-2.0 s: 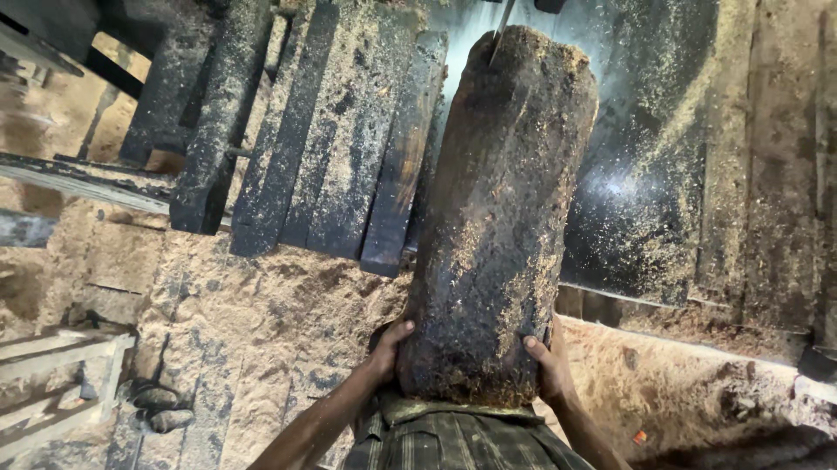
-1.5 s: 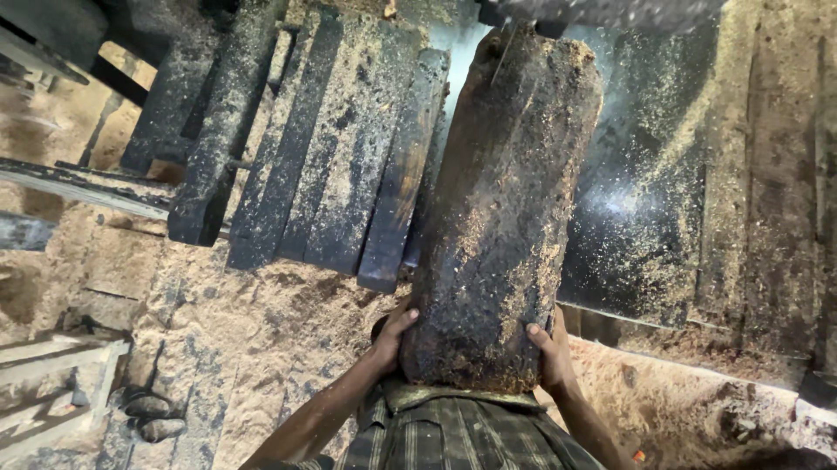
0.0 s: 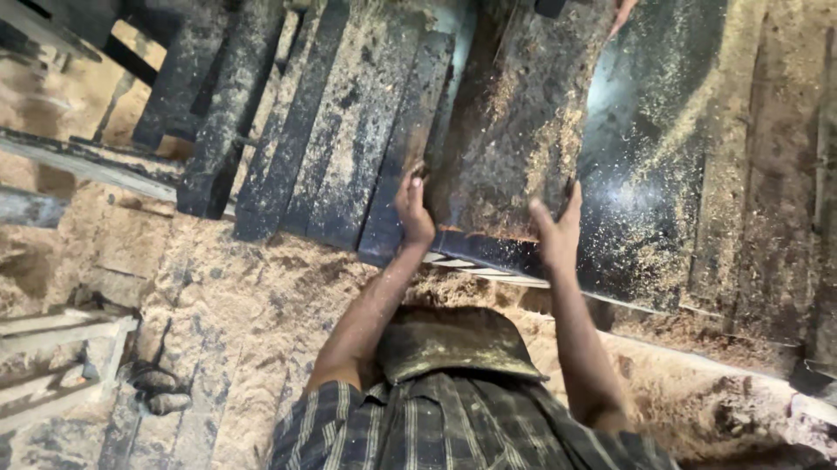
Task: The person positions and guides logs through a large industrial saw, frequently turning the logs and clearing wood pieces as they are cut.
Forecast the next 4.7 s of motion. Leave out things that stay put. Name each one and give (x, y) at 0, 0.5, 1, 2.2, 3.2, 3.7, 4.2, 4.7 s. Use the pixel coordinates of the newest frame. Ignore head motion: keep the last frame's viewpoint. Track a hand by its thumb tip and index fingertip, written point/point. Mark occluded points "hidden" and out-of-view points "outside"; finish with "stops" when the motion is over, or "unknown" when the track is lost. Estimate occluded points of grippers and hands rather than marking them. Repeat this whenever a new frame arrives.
large dark bark-covered log: (521, 98) (527, 94) (549, 55) (649, 85) (677, 176) stops
narrow dark bark slab: hidden hidden hidden hidden (473, 307) (460, 264) (474, 197) (487, 141)
left hand: (416, 181)/(421, 166) (419, 139)/(425, 122) (396, 142)/(387, 124) (386, 231)/(371, 217) (426, 448)/(429, 417) (409, 417)/(402, 353) (423, 335)/(422, 288) (444, 246)/(443, 204)
right hand: (535, 205)/(578, 182) (548, 154)/(588, 135) (570, 89)/(605, 73) (574, 168)/(587, 170) (458, 461)/(499, 407) (444, 416)/(480, 353) (463, 335)/(494, 271) (483, 242)/(514, 180)

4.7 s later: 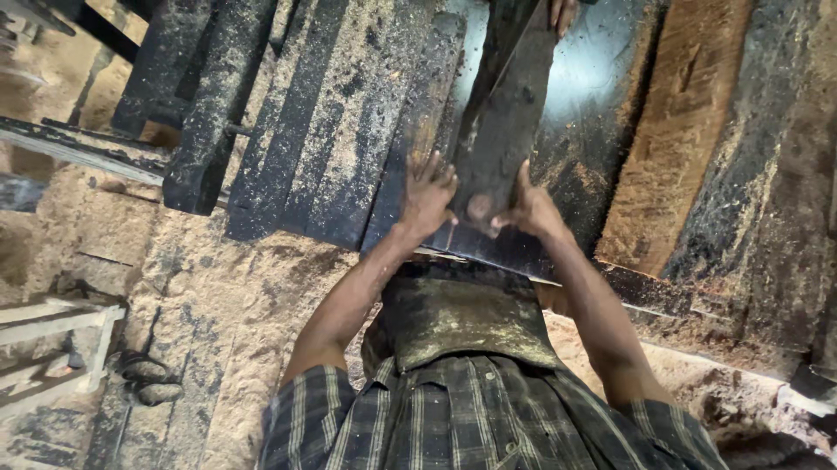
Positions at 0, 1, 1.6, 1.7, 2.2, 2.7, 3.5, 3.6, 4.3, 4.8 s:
large dark bark-covered log: (700, 137) (700, 137) (700, 137) (700, 137) (700, 137) (700, 137) (669, 164) (651, 181) (550, 250) (509, 263)
narrow dark bark slab: (505, 111) (549, 78) (502, 234) (471, 256) (474, 186) (486, 100) hidden hidden hidden hidden
left hand: (453, 226)/(453, 180) (445, 303)/(428, 263) (441, 377)/(435, 324) (413, 413)/(413, 362) (409, 329)/(414, 290) (442, 210)/(443, 165) (665, 249)/(631, 196) (642, 278)/(613, 218) (476, 355)/(484, 347) (424, 377)/(435, 371)
right hand: (496, 222)/(532, 155) (544, 162)/(593, 133) (446, 327)/(490, 288) (426, 369)/(464, 319) (429, 288)/(456, 238) (551, 231)/(576, 203) (711, 248)/(689, 248) (688, 276)/(666, 277) (575, 437)/(606, 399) (516, 414)/(510, 386)

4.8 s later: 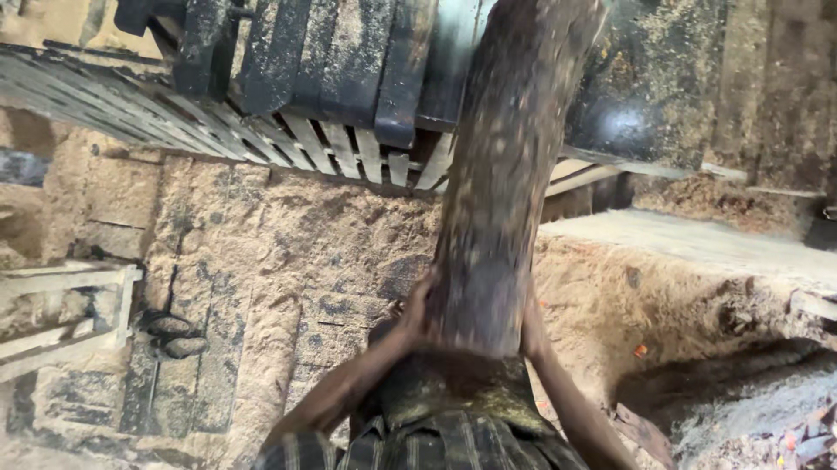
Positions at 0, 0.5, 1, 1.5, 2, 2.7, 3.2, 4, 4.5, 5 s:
large dark bark-covered log: (504, 170) (488, 162) (493, 121) (491, 77) (494, 7) outside outside outside outside outside
left hand: (428, 274)/(440, 274) (415, 269)/(433, 272) (421, 230)/(435, 236) (430, 206)/(425, 178) (439, 152)/(432, 129) (450, 63)/(442, 57) (439, 103)/(436, 79) (452, 9)/outside outside (442, 40)/(425, 14)
right hand: (522, 295)/(514, 277) (507, 283)/(514, 258) (513, 252)/(518, 229) (520, 232)/(512, 197) (523, 193)/(514, 153) (530, 117)/(531, 70) (533, 109)/(534, 74) (565, 22)/(557, 3) outside outside

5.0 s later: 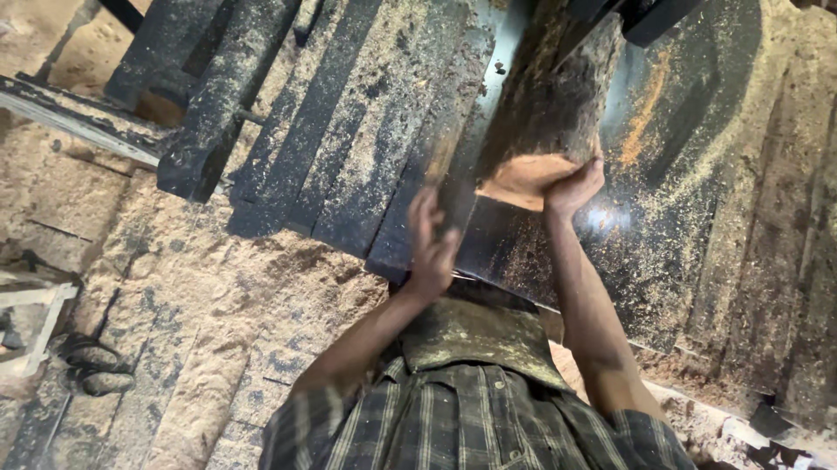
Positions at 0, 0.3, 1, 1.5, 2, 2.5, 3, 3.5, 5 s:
large dark bark-covered log: (552, 91) (551, 69) (592, 49) (592, 49) (582, 175) (529, 287) (443, 333) (440, 280) (483, 125)
long dark wooden guide bar: (429, 150) (424, 142) (434, 187) (397, 144) (408, 198) stops
left hand: (448, 228)/(436, 198) (374, 259)/(365, 258) (402, 292)/(364, 270) (390, 277)/(346, 265) (458, 261)/(479, 283) (432, 340)/(441, 343) (353, 405)/(384, 406) (356, 361)/(387, 362) (409, 258)/(410, 193)
right hand: (604, 158)/(593, 125) (605, 113)/(578, 123) (432, 228)/(458, 199) (404, 187)/(425, 159) (568, 188)/(651, 133) (523, 362)/(565, 305) (423, 462)/(467, 379) (428, 391)/(473, 316) (470, 274)/(484, 204)

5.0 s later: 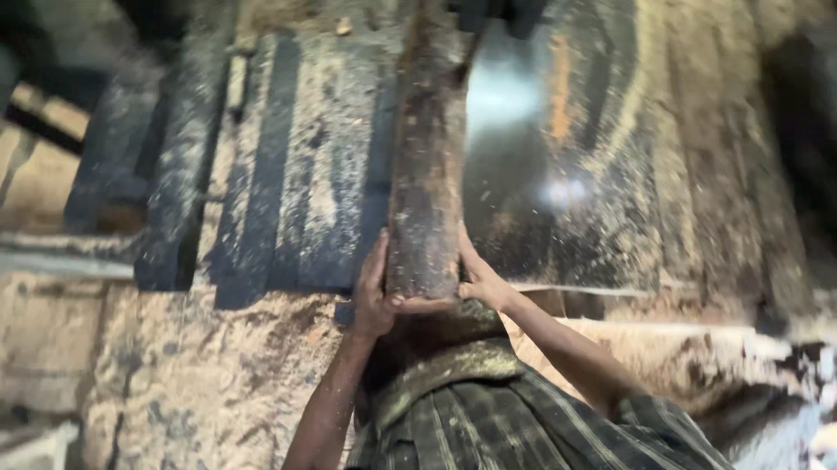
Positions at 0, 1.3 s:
large dark bark-covered log: (429, 157) (415, 97)
left hand: (400, 297)/(382, 234) (378, 166)/(376, 147)
right hand: (460, 294)/(455, 223) (469, 175)/(493, 162)

